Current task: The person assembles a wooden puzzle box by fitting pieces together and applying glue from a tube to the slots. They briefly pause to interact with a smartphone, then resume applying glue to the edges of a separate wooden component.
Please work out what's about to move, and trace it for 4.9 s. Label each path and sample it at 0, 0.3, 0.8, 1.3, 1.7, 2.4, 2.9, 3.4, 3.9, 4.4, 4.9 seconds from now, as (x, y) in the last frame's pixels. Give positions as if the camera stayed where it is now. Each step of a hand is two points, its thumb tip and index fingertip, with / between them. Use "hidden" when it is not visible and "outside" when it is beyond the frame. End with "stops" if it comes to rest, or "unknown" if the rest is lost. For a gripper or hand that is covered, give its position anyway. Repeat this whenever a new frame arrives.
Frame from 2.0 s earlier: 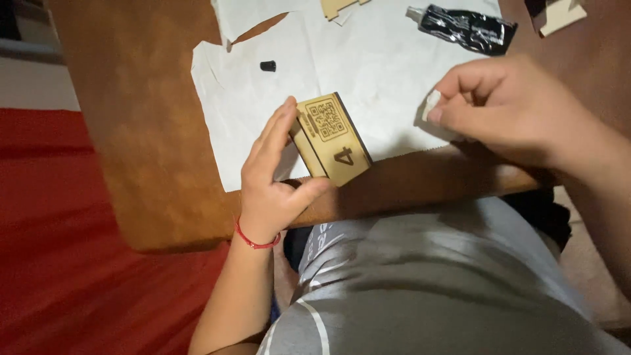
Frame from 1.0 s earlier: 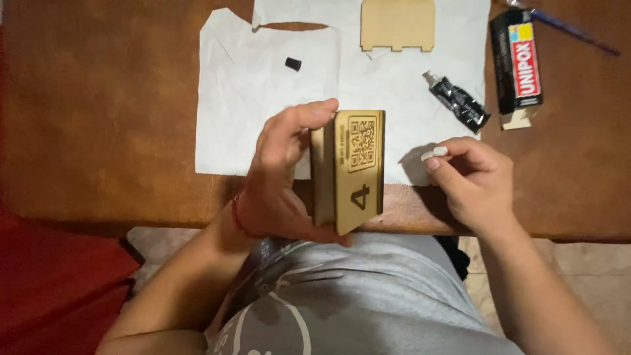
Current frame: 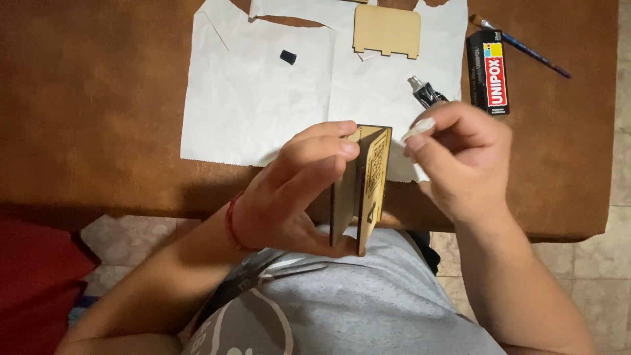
wooden stand with QR code and number 4: (361, 187) (350, 186) (356, 136) (385, 158) (385, 178) (378, 164) (302, 14) outside stops
small white paper wad: (419, 129) (415, 80) (435, 66) stops
left hand: (369, 243)/(342, 161) (349, 251)/(319, 141) (354, 206)/(371, 158) (390, 235)/(386, 97) (402, 257)/(398, 138) (388, 229)/(399, 119) (301, 68)/outside outside outside outside outside
right hand: (406, 134)/(416, 136) (406, 85)/(414, 91) (434, 163)/(405, 48) (393, 222)/(393, 101) (394, 236)/(398, 127) (397, 226)/(396, 118) (383, 135)/(397, 33) (390, 171)/(370, 135) (398, 183)/(381, 149) (404, 194)/(385, 158) (399, 194)/(381, 158)

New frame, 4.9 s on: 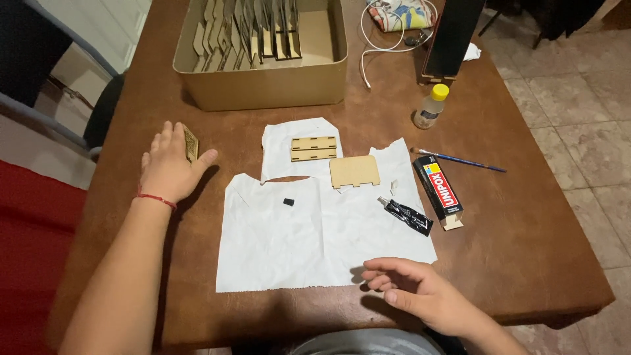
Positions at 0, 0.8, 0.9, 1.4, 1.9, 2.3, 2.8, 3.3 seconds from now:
smartphone in red case: (454, 37) (454, 37) (455, 28) (460, 13) (381, 113) (297, 220) (176, 146) (181, 132)
left hand: (216, 150)/(178, 123) (229, 233)/(203, 186) (229, 250)/(206, 208) (227, 248)/(210, 214) (290, 250)/(268, 210) (274, 259)/(259, 212) (130, 141)/(147, 132) (136, 123)/(156, 118)
right hand: (385, 294)/(367, 266) (447, 50)/(499, 26) (429, 41)/(492, 14) (431, 38)/(485, 3) unknown

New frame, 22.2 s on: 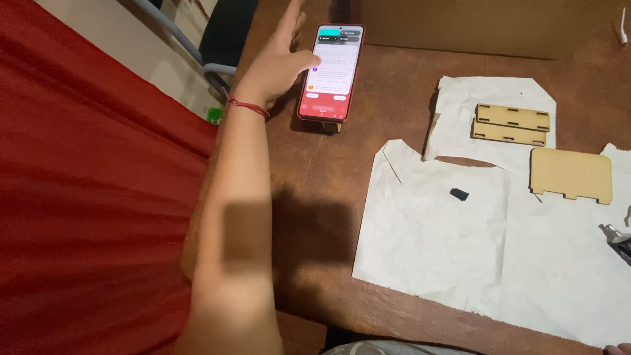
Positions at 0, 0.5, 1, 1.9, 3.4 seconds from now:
slotted wooden strip: (513, 117) (513, 117) (513, 117) (541, 129) (605, 319)
left hand: (319, 53)/outside (309, 65)/(319, 5) (304, 63)/outside (514, 138)/(518, 135) (584, 342)/(598, 320)

